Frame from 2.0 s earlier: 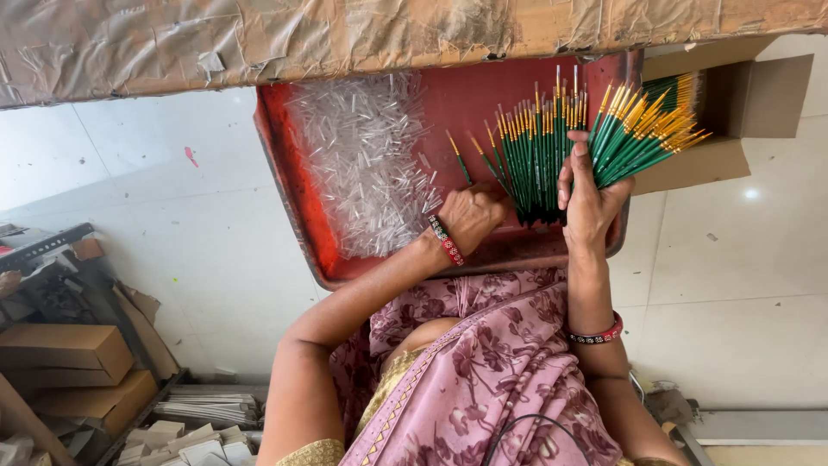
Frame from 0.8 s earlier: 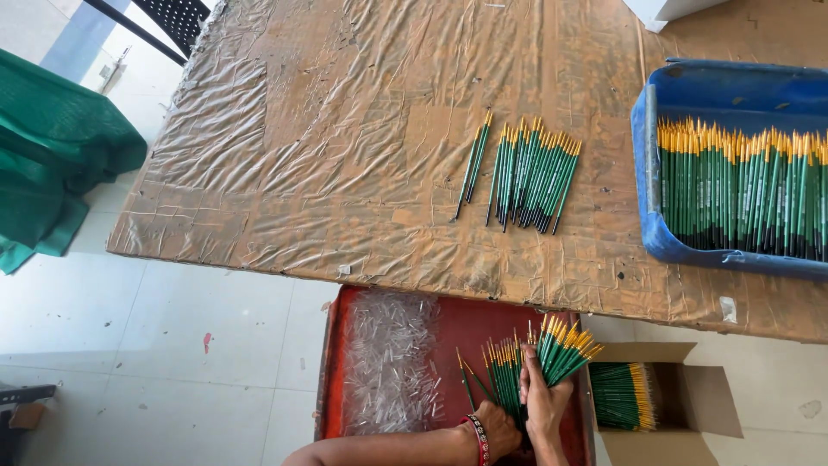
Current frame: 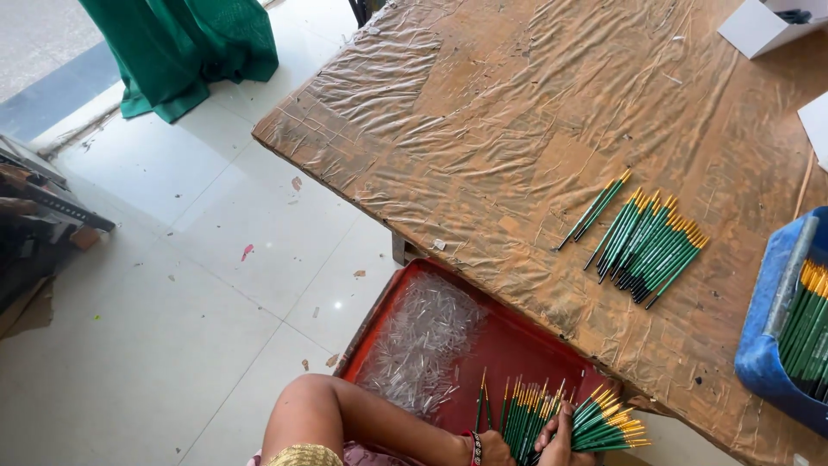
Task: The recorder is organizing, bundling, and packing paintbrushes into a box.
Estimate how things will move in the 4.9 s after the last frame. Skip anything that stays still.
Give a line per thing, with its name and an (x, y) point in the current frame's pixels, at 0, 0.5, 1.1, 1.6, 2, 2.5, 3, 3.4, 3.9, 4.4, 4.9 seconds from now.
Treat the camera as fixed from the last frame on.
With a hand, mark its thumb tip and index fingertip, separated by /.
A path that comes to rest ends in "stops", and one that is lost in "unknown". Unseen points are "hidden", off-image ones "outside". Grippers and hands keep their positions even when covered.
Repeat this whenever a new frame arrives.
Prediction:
bunch of green paintbrushes: (595, 425) (596, 419) (599, 414) (609, 413) (617, 446) (605, 440) (610, 441) (615, 451) (612, 464) outside (544, 439)
single green paintbrush: (480, 404) (480, 404) (480, 404) (480, 404) (480, 404) (511, 439) hidden hidden hidden hidden hidden
left hand: (507, 465)/(505, 464) (510, 465)/(506, 464) (506, 464)/(507, 460) (503, 465)/(497, 459) (476, 421)/(468, 413) (504, 439)/(511, 420) (465, 462)/(468, 462) outside (522, 411)/(529, 400) (553, 375)/(565, 382) (535, 387)/(538, 383)
right hand: (566, 405)/(559, 405) (568, 401)/(558, 401) (569, 396)/(560, 398) (575, 395)/(572, 395) (587, 422)/(585, 423) (575, 418)/(570, 418) (580, 419)/(574, 420) (586, 429)/(577, 425) (580, 440)/(574, 428) (540, 440)/(546, 442) (531, 431)/(536, 428)

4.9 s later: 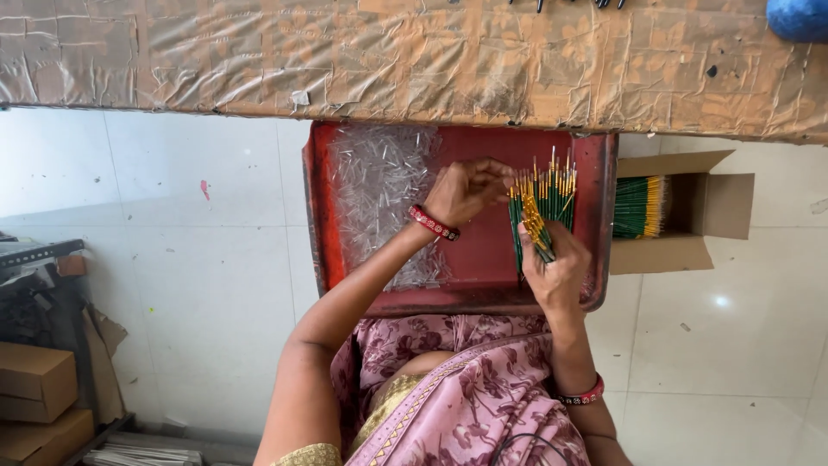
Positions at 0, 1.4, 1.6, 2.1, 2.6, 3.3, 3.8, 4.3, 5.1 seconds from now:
bunch of green paintbrushes: (538, 230) (575, 228) (573, 233) (581, 239) (581, 231) (594, 238) (585, 233) (539, 239) (541, 225)
left hand: (508, 187)/(512, 178) (502, 192)/(509, 168) (511, 188)/(526, 173) (516, 186)/(528, 182) (530, 188)/(528, 181) (535, 154)/(559, 137) (567, 124)/(585, 106) (504, 147)/(505, 137) (424, 176)/(424, 167)
right hand: (523, 230)/(527, 224) (542, 219)/(542, 205) (533, 230)/(534, 209) (528, 240)/(531, 231) (542, 220)/(534, 219) (562, 226)/(550, 233) (552, 224)/(539, 228) (519, 234)/(500, 242) (511, 227)/(499, 231)

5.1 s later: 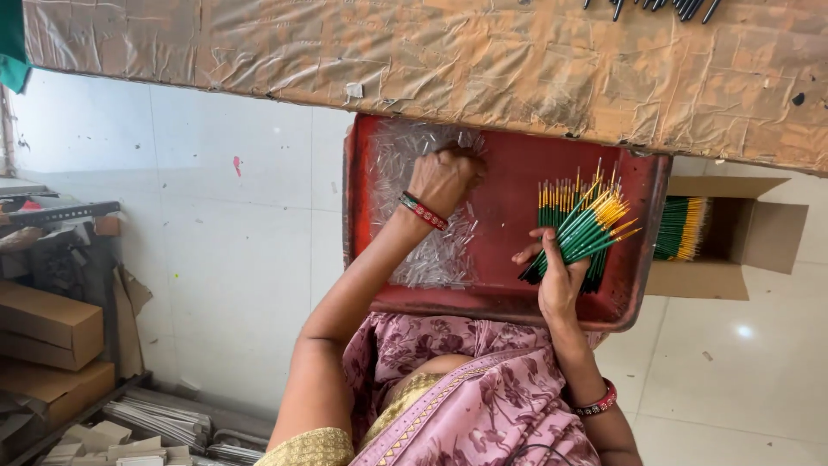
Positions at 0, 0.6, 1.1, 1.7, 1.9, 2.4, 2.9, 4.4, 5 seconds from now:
bunch of green paintbrushes: (582, 236) (611, 219) (582, 213) (545, 221) (538, 225) (525, 224) (522, 225) (560, 217) (564, 215)
left hand: (469, 176)/(470, 167) (464, 176)/(467, 175) (469, 173)/(468, 172) (515, 221)/(521, 191) (512, 222)/(521, 208) (509, 226)/(519, 219) (505, 233)/(525, 213) (511, 241)/(514, 227) (494, 264)/(494, 259)
right hand: (552, 233)/(538, 237) (577, 217)/(561, 214) (550, 212)/(538, 211) (509, 231)/(522, 212) (511, 234)/(522, 216) (504, 235)/(513, 217) (502, 237)/(512, 217) (537, 224)/(530, 216) (543, 218)/(530, 219)

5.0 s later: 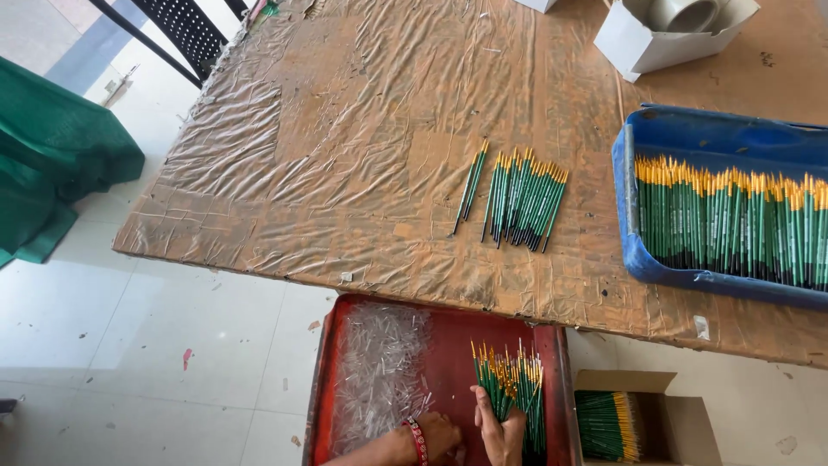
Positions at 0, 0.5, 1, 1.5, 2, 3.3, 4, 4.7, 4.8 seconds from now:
bunch of green paintbrushes: (497, 384) (538, 400) (538, 427) (509, 409) (534, 422) (534, 425) (549, 410) (542, 401) (538, 405)
left hand: (452, 455)/(451, 450) (468, 382)/(471, 378) (469, 351)/(484, 350) (471, 369)/(469, 354) (472, 364)/(483, 358) (474, 369)/(485, 368) (424, 420)/(419, 415) (440, 413)/(442, 406) (463, 392)/(463, 378)
right hand: (481, 388)/(473, 392) (508, 404)/(509, 399) (498, 428)/(505, 422) (491, 404)/(502, 401) (494, 425)/(498, 419) (496, 427)/(496, 420) (530, 405)/(536, 398) (516, 402)/(510, 390) (509, 407)/(499, 404)

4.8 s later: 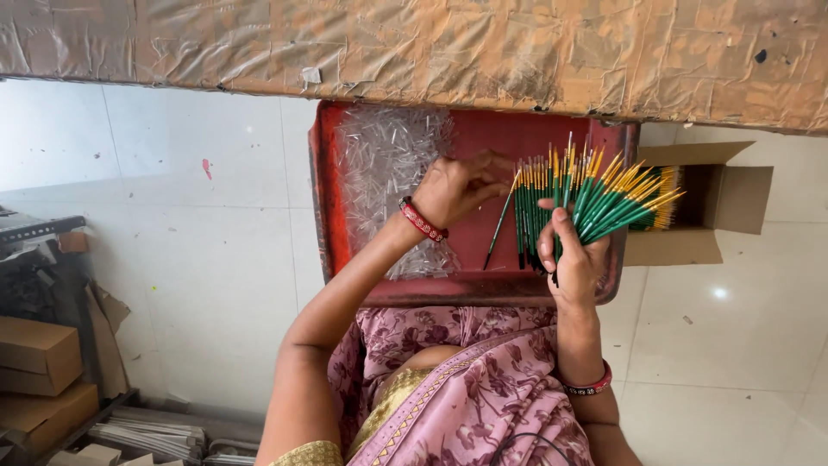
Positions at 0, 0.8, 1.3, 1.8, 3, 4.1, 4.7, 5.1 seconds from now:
bunch of green paintbrushes: (604, 210) (546, 223) (592, 226) (547, 219) (555, 223) (575, 211) (585, 203) (593, 222)
left hand: (503, 189)/(503, 170) (520, 162)/(522, 149) (525, 165)/(540, 158) (526, 169)/(527, 161) (524, 165)/(515, 167) (470, 153)/(474, 151) (468, 143)/(472, 130) (521, 166)/(542, 157)
right hand: (563, 210)/(550, 205) (532, 213)/(540, 205) (544, 225)/(538, 222) (530, 214)/(533, 205) (527, 214)/(524, 201) (560, 203)/(560, 195) (549, 206)/(549, 184) (548, 224)/(536, 222)

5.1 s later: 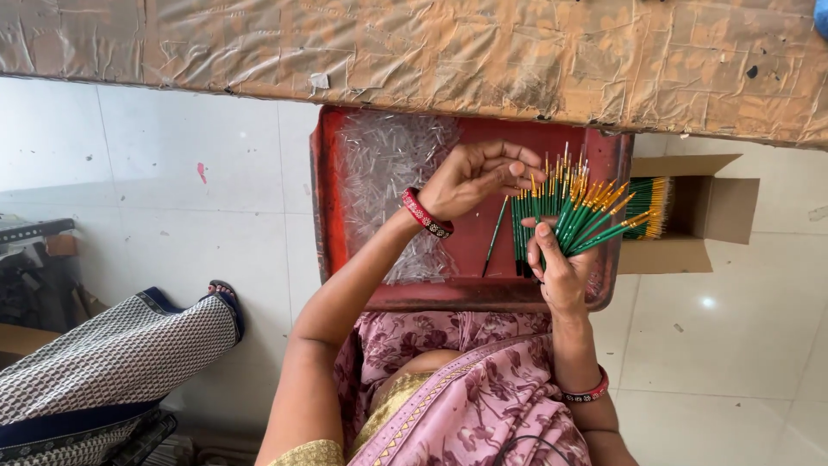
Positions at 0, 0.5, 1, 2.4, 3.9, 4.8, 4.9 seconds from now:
bunch of green paintbrushes: (585, 224) (564, 227) (572, 213) (572, 224) (536, 220) (563, 212) (570, 209)
left hand: (515, 169)/(535, 161) (523, 177)/(528, 169) (516, 176)/(531, 156) (516, 170)/(532, 163) (483, 141)/(521, 125) (442, 200)/(436, 200) (443, 202)/(439, 205)
right hand: (542, 225)/(530, 224) (538, 224)/(530, 221) (544, 222)/(533, 211) (528, 233)/(524, 227) (517, 226)/(510, 225) (533, 212)/(526, 212) (543, 210)/(533, 210)

